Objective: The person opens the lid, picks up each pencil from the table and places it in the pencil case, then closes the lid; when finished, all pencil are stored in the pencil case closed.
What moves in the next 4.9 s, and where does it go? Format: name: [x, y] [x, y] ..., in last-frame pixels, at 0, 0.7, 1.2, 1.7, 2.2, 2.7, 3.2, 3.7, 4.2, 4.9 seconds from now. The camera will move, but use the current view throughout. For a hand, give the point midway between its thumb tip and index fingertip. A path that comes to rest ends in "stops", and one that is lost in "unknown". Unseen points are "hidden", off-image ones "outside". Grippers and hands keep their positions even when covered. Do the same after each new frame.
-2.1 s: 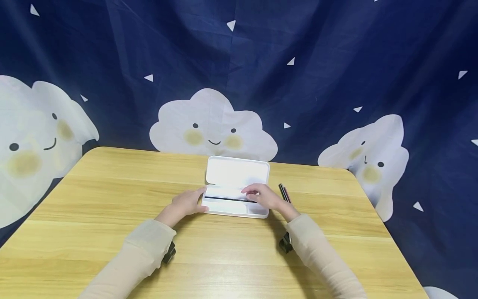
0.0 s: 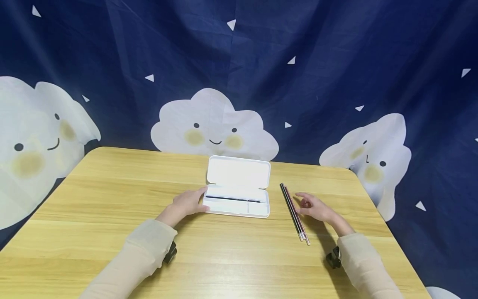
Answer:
red pencil: [297, 215] [301, 213] [304, 212] [307, 208] [305, 200] [303, 195] [294, 190] [278, 192] [265, 190] [249, 193]
right hand: [295, 202] [296, 204] [298, 206] [300, 203] [299, 197] [297, 190] [287, 188] [272, 192] [260, 191] [244, 194]

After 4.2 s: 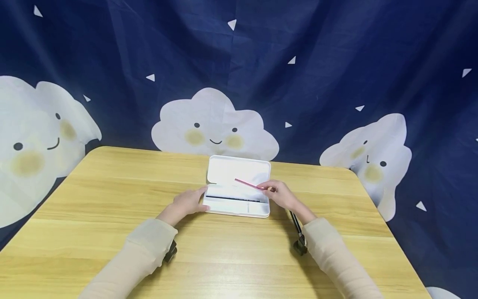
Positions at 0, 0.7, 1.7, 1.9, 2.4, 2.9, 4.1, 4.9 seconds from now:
red pencil: [265, 190] [249, 192] [239, 192] [236, 194] stops
right hand: [260, 190] [245, 193] [236, 194] [233, 196] [231, 196] [232, 196] [250, 193] [269, 197]

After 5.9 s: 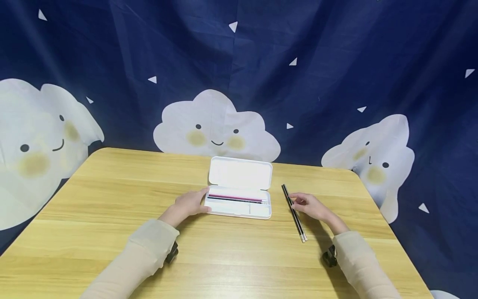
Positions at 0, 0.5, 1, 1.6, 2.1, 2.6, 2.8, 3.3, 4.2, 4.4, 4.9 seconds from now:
black pencil: [296, 213] [296, 213] [297, 211] [300, 211] [303, 210] [305, 206] [304, 203] [296, 196] [276, 194] [273, 193] [260, 193]
right hand: [290, 202] [291, 205] [294, 203] [295, 206] [297, 207] [299, 202] [300, 198] [292, 193] [272, 192] [268, 192] [256, 193]

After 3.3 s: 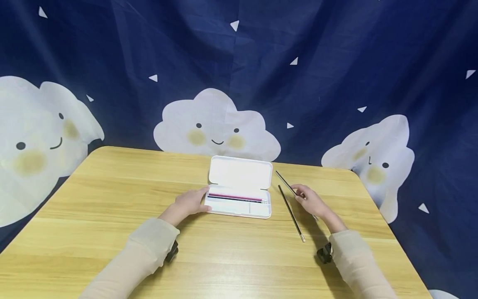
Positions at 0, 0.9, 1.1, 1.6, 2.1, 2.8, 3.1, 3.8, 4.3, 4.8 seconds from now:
black pencil: [297, 195] [276, 193] [273, 192] [261, 193] [249, 193] [240, 192] [236, 192] stops
right hand: [292, 193] [272, 192] [268, 192] [256, 193] [245, 194] [237, 193] [234, 194] [235, 195] [237, 192] [248, 195]

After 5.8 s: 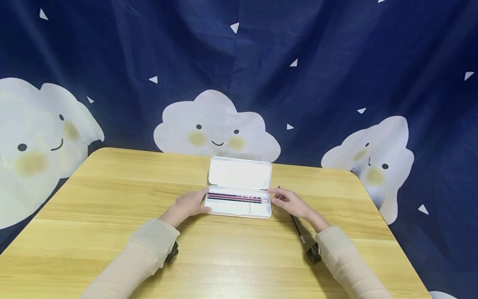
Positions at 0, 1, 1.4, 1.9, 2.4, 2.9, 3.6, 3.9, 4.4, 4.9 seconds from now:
black pencil: [292, 217] [291, 214] [291, 214] [292, 213] [291, 204] [286, 198] [272, 195] [266, 194] [255, 192] [247, 192]
right hand: [268, 197] [282, 203] [283, 204] [286, 204] [286, 199] [281, 194] [266, 194] [260, 193] [251, 194] [244, 193]

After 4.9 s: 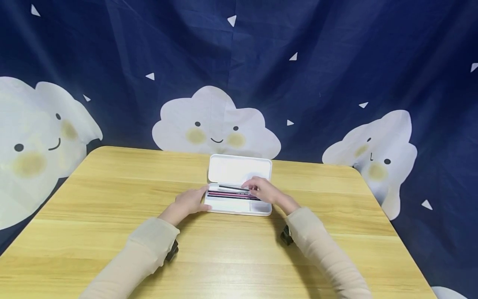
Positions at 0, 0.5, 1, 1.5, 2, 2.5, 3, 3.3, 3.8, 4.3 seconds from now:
black pencil: [247, 190] [239, 188] [236, 190] stops
right hand: [244, 190] [236, 190] [232, 190] [234, 191] [245, 189] [266, 175] [271, 172] [266, 172] [270, 171] [274, 171]

